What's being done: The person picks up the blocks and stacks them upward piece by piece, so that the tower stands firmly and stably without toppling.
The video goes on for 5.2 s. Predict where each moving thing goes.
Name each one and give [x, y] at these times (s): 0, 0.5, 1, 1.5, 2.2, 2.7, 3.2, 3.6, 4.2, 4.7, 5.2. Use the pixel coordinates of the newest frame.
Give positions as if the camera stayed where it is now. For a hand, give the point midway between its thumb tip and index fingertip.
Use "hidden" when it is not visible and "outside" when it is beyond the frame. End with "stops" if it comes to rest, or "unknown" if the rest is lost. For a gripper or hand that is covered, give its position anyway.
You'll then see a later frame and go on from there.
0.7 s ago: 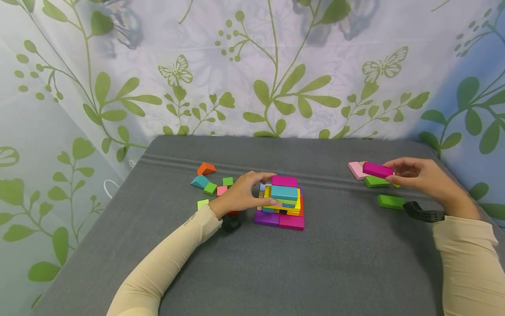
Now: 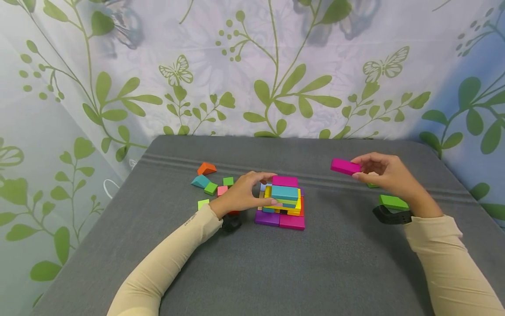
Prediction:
magenta rectangular block: [346, 167] [323, 170] [300, 178] [286, 177] stops
green rectangular block: [393, 202] [393, 202] [393, 202] [393, 202] [393, 202] [393, 202] [393, 202] [378, 198] [337, 189] [303, 191] [289, 191]
right hand: [358, 172] [336, 174] [312, 181] [298, 181] [306, 180] [364, 187] [406, 205] [391, 201] [351, 194] [317, 196] [302, 196]

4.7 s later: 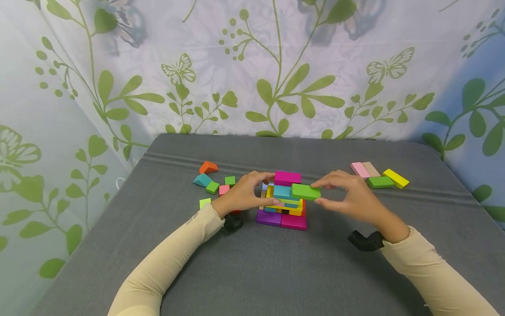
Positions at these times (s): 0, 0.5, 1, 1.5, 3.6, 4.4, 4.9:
green rectangular block: [306, 191] [292, 191] [288, 189] stops
green rectangular block: [380, 182] [380, 182] [380, 182] [380, 182] [379, 186] [342, 166] [304, 174]
right hand: [319, 196] [304, 197] [301, 193] [302, 186] [394, 187] [356, 169] [316, 177]

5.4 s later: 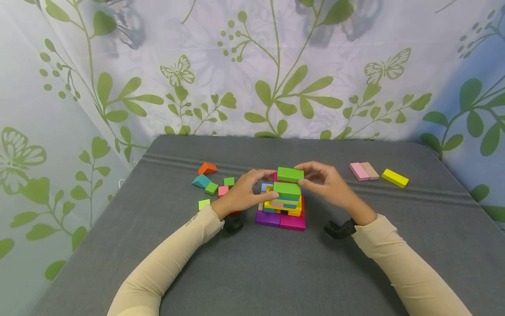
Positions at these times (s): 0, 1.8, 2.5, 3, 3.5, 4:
yellow rectangular block: [395, 178] [395, 177] [365, 158] [342, 157] [318, 165] [301, 178]
right hand: [302, 177] [409, 179] [376, 162] [356, 161] [333, 169] [314, 183]

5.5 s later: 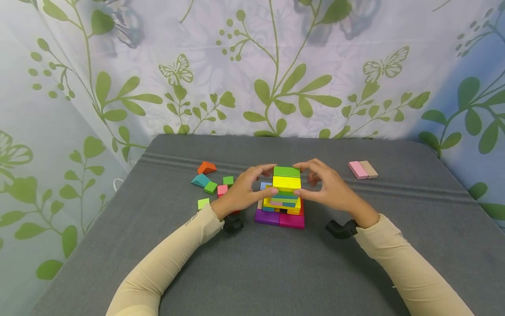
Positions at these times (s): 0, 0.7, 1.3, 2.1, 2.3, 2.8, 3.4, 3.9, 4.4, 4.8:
small pink square block: hidden hidden [216, 213] [234, 198] [255, 178] [279, 168] stops
left hand: [279, 177] [274, 177] [226, 205] [239, 201] [259, 183] [284, 169] [286, 170] [269, 161] [238, 206] [238, 209]

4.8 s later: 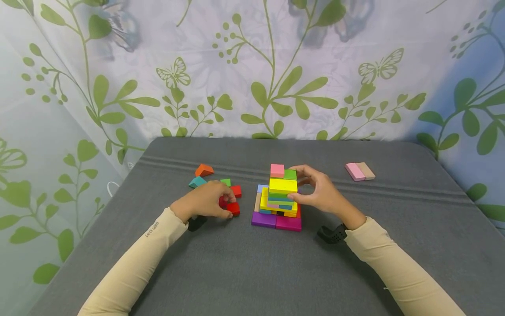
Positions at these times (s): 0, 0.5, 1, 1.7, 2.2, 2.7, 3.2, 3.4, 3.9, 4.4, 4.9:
small red square block: [233, 209] [257, 167] [290, 166] [291, 172] stops
small lime green square block: [202, 206] [202, 206] [202, 206] [202, 206] [202, 206] [202, 206] [202, 206] [202, 207] [222, 196] [255, 180] [273, 182]
left hand: [235, 211] [260, 170] [293, 169] [293, 173] [285, 167] [228, 182] [203, 208] [204, 210] [224, 200] [259, 185] [275, 186]

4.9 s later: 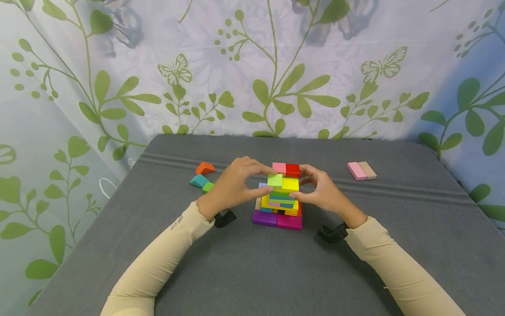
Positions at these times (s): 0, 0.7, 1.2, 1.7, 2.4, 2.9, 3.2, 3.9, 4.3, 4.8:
small crimson square block: [223, 201] [223, 201] [223, 201] [223, 201] [230, 208] [236, 211] [238, 210] [254, 177] [290, 175] [292, 179]
left hand: [276, 184] [281, 182] [262, 173] [228, 198] [232, 211] [240, 212] [242, 212] [258, 180] [292, 176] [296, 180]

